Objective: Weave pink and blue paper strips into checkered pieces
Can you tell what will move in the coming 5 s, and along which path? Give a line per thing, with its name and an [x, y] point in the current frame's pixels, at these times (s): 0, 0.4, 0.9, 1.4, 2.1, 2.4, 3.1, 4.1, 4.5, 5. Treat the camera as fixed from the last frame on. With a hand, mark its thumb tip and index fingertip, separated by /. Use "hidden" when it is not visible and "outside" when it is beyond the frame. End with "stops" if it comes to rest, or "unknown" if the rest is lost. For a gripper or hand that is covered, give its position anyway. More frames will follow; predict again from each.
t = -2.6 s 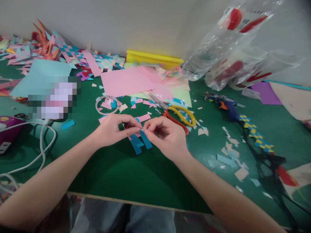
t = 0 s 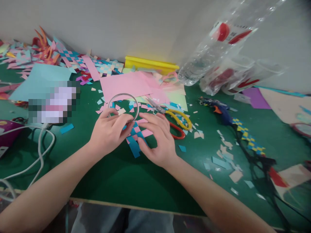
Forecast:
thin white tape roll: [123, 108] [123, 109] [121, 111] [122, 111] [132, 118] [130, 119] [129, 120] [106, 100] stops
left hand: [130, 123]/[133, 122] [133, 125]/[133, 123] [132, 123]/[129, 122] [133, 122]/[131, 121] [140, 130]/[141, 127] [139, 130]/[144, 124] [137, 130]/[147, 123] [138, 128]/[137, 129] [136, 123]/[133, 126] [141, 135]/[141, 123]
right hand: [141, 137]/[138, 126] [138, 142]/[136, 132] [138, 142]/[135, 131] [138, 142]/[136, 131] [141, 131]/[142, 132] [144, 129]/[143, 134] [143, 129]/[141, 131] [139, 133]/[138, 131] [146, 130]/[145, 120] [151, 126]/[148, 125]

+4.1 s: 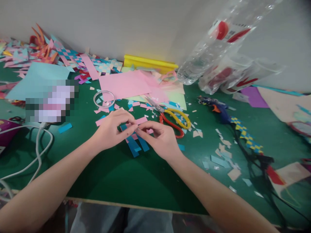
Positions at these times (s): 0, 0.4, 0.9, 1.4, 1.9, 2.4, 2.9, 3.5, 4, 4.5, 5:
pink and blue woven paper piece: [135, 138] [135, 138] [135, 138] [136, 135] [133, 131] stops
left hand: [137, 127]/[136, 128] [134, 122]/[132, 125] [140, 134]/[139, 122] [136, 137]/[139, 127] [129, 134]/[137, 117] [131, 134]/[136, 118] [126, 137]/[137, 124] [129, 138]/[136, 124] stops
right hand: [137, 132]/[137, 130] [145, 129]/[144, 119] [150, 124]/[147, 124] [149, 133]/[148, 133] [136, 140]/[133, 141] [133, 143]/[132, 144] [133, 143]/[132, 144] [133, 141]/[130, 141] [138, 148]/[131, 141] [131, 142]/[130, 143] [133, 144]/[131, 145]

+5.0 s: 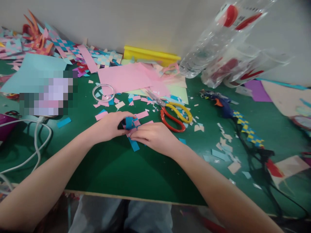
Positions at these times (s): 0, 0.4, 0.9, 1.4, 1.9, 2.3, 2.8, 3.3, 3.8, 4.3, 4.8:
left hand: [130, 132]/[135, 119] [128, 132]/[136, 120] [129, 132]/[135, 121] [129, 133]/[135, 120] [128, 132]/[135, 121] [128, 132]/[135, 118] [130, 131]/[135, 119] [130, 127]/[132, 115] [127, 146]/[129, 138] stops
right hand: [133, 138]/[132, 139] [132, 136]/[132, 140] [132, 136]/[131, 138] [132, 133]/[137, 140] [133, 136]/[135, 143] [134, 135]/[135, 142] [135, 134]/[134, 138] [132, 131]/[133, 133] [131, 131]/[129, 132] [131, 132]/[134, 135] [131, 131]/[133, 135]

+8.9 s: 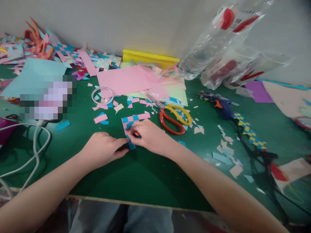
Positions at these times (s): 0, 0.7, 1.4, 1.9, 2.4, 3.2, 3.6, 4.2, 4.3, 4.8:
left hand: [125, 148]/[126, 142] [125, 147]/[126, 140] [124, 148]/[126, 140] [125, 147]/[124, 142] [125, 148]/[124, 142] [126, 148]/[126, 141] [123, 134]/[125, 124] [127, 138]/[130, 126] [127, 139]/[130, 126] [129, 143]/[130, 129]
right hand: [130, 135]/[132, 139] [130, 135]/[132, 138] [131, 127]/[133, 128] [166, 101]/[156, 101] [154, 116]/[141, 107] [137, 141]/[131, 140] [137, 140]/[132, 141] [137, 139]/[133, 136] [138, 137]/[135, 135] [139, 134]/[135, 131]

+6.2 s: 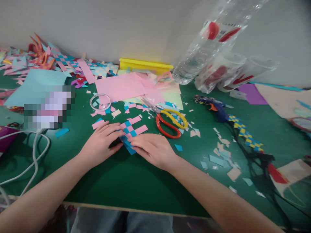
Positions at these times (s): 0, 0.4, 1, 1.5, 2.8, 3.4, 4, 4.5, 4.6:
pink and blue woven paper piece: [130, 133] [130, 132] [129, 132] [129, 133] [128, 136] [125, 139] [126, 136] stops
left hand: [120, 142]/[126, 135] [121, 142]/[125, 136] [120, 140]/[125, 137] [119, 139]/[123, 139] [121, 140]/[124, 135] [118, 138]/[126, 126] [108, 128]/[117, 123] [121, 140]/[126, 127] [121, 140]/[125, 125]
right hand: [133, 147]/[130, 146] [133, 150]/[130, 149] [132, 152]/[131, 152] [130, 160]/[137, 159] [139, 137]/[139, 141] [136, 140]/[142, 114] [141, 142]/[132, 143] [143, 136]/[133, 134] [138, 138]/[130, 133]

